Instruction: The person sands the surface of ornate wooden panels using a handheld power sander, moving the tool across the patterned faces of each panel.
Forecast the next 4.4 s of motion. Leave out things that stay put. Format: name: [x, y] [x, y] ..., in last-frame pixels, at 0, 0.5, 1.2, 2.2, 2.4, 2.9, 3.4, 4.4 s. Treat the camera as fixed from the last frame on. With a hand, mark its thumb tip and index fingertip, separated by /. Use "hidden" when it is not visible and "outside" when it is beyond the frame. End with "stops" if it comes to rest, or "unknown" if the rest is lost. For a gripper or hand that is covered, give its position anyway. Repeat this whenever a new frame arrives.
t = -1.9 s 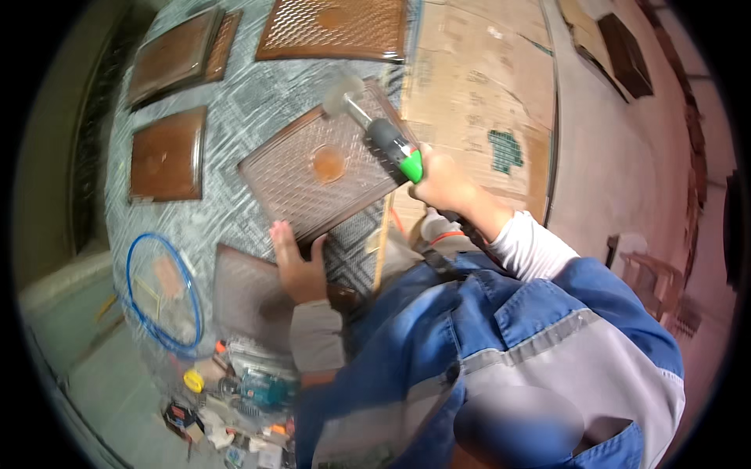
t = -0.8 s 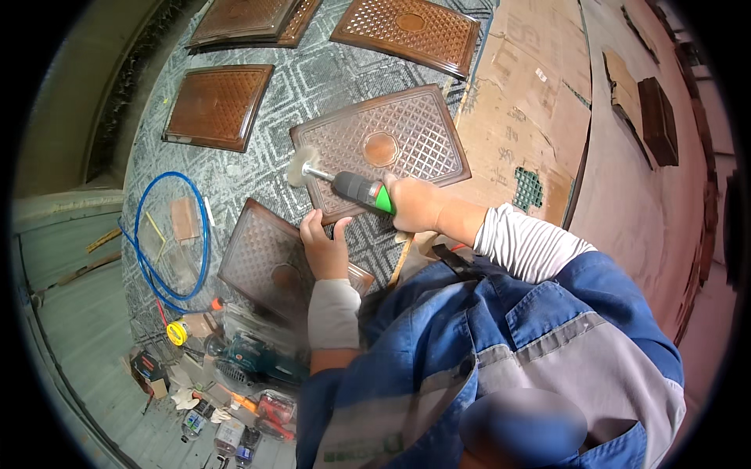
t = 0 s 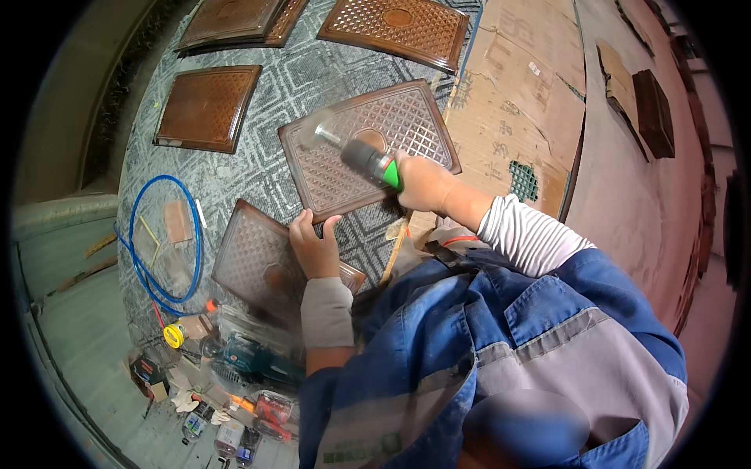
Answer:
green and black power sander: [370, 161] [372, 193] [374, 195] [354, 179] [356, 162] [377, 190] [380, 178] [385, 195]
left hand: [333, 216]/[309, 211] [337, 216]/[307, 214] [333, 216]/[302, 211] [332, 218]/[302, 211] [333, 217]/[302, 211] [331, 219]/[301, 211] [321, 221]/[304, 218] [316, 222]/[309, 219]
right hand: [404, 194]/[399, 168] [413, 213]/[408, 188] [414, 223]/[409, 196] [392, 202]/[389, 180] [392, 189]/[389, 167] [419, 214]/[412, 191] [418, 208]/[414, 182] [426, 220]/[420, 195]

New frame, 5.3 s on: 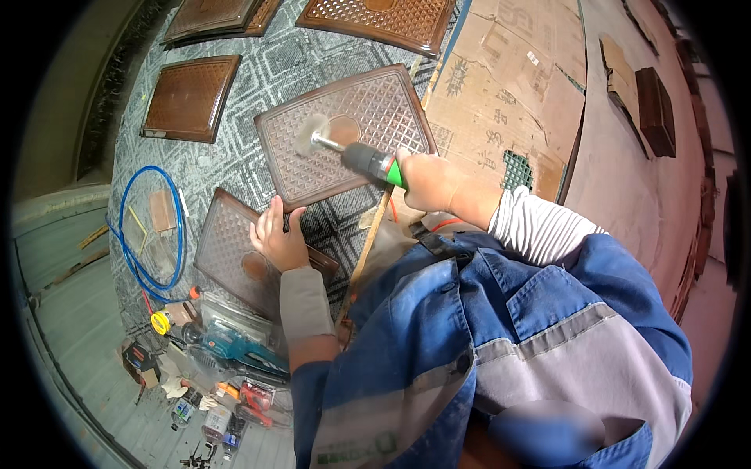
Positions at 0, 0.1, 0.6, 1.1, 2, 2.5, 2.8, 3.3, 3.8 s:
green and black power sander: [370, 162] [378, 145] [388, 129] [364, 182] [367, 190] [370, 185] [373, 189] [380, 206] [400, 174]
right hand: [415, 185]/[409, 163] [418, 175]/[416, 152] [422, 159]/[421, 137] [408, 202]/[401, 177] [410, 210]/[405, 188] [410, 212]/[406, 187] [409, 221]/[408, 193] [417, 229]/[418, 206] [436, 207]/[434, 188]

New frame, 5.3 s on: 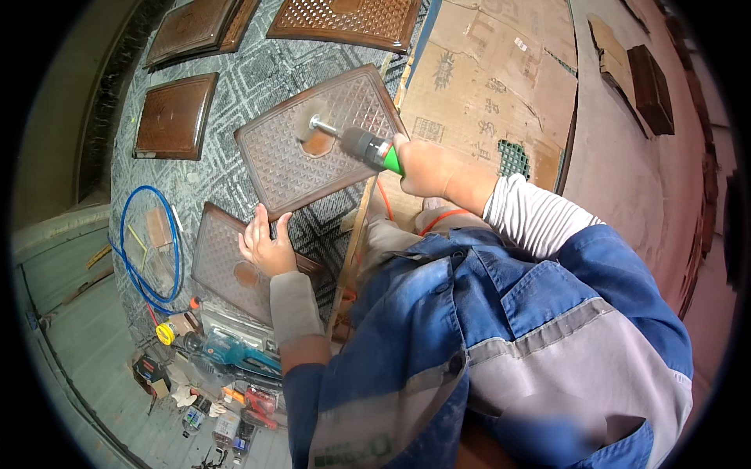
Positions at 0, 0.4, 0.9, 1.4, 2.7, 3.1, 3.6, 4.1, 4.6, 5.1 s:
green and black power sander: [367, 148] [360, 132] [374, 141] [392, 117] [395, 142] [387, 155] [413, 129] [407, 163] [414, 164] [421, 176]
right hand: [410, 174]/[403, 152] [398, 162]/[394, 139] [414, 165]/[411, 143] [428, 151]/[423, 132] [432, 175]/[425, 153] [430, 180]/[424, 159] [446, 163]/[441, 140] [446, 196]/[440, 172] [447, 196]/[444, 178] [460, 202]/[455, 179]

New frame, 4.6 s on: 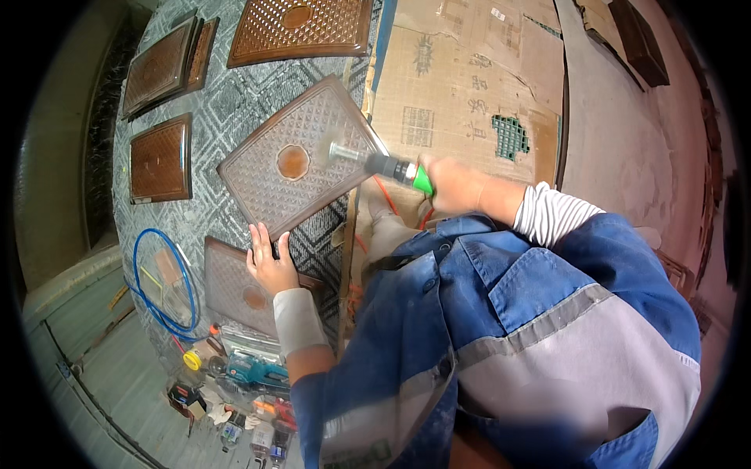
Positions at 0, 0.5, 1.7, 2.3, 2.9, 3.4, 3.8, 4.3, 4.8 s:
green and black power sander: [393, 169] [402, 180] [393, 194] [377, 189] [388, 171] [384, 137] [370, 170] [359, 158] [345, 159]
right hand: [431, 196]/[426, 177] [446, 200]/[438, 177] [434, 213]/[428, 191] [423, 213]/[413, 188] [435, 193]/[427, 171] [427, 166]/[421, 144] [419, 191]/[406, 168] [404, 178]/[396, 158] [389, 179]/[382, 158]

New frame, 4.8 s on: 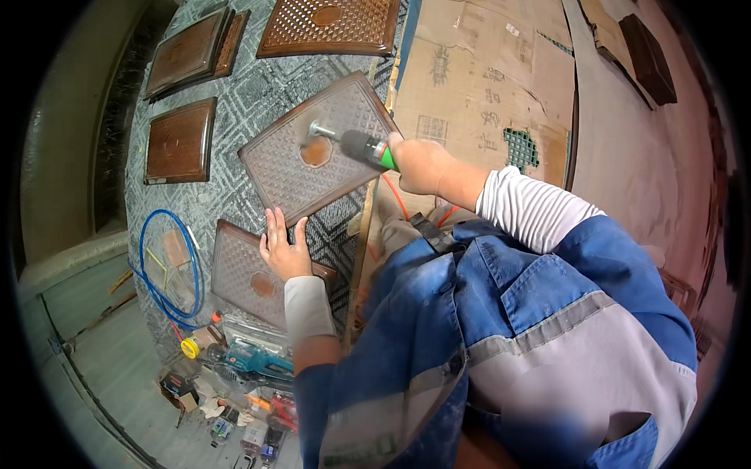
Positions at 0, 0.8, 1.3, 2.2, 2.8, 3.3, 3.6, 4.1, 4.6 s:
green and black power sander: [366, 149] [407, 120] [371, 185] [419, 134] [374, 127] [340, 163] [331, 176] [360, 154] [346, 153]
left hand: [303, 220]/[278, 208] [270, 175]/[256, 171] [262, 143]/[257, 132] [289, 193]/[261, 210] [398, 175]/[346, 155] [357, 218]/[314, 194] [357, 219]/[315, 194] unknown
right hand: [407, 171]/[401, 151] [438, 158]/[437, 131] [423, 186]/[407, 169] [445, 182]/[448, 153] [396, 173]/[405, 156] [373, 191]/[372, 170] [363, 206]/[366, 179] [392, 186]/[393, 165] [385, 177]/[382, 158]

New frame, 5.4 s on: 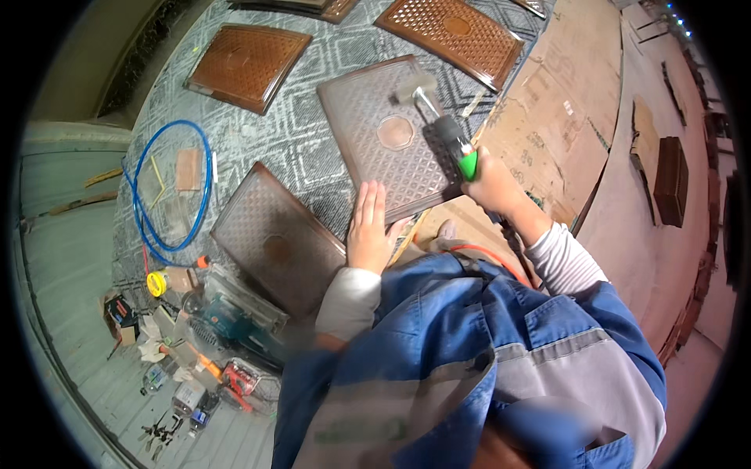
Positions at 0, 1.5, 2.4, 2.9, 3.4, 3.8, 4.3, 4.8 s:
green and black power sander: [455, 143] [475, 120] [454, 129] [541, 89] [534, 68] [468, 66] [406, 84] [405, 85]
dull carved wooden panel: [395, 132] [326, 203] [287, 234] stops
glossy carved wooden panel: [456, 26] [456, 26] [456, 26] [445, 33] [434, 63] [426, 71] stops
left hand: [406, 219]/[382, 185] [295, 236]/[294, 222] [369, 181]/[362, 166] [482, 41]/[479, 22] [477, 69]/[466, 51] [433, 121]/[419, 94] [419, 120]/[401, 105] [418, 122]/[400, 107]
right hand: [471, 183]/[476, 161] [481, 165]/[483, 140] [467, 175]/[468, 150] [547, 122]/[545, 107] [546, 98]/[541, 89] [478, 92]/[480, 77] [438, 105]/[437, 89] [439, 106]/[436, 89]

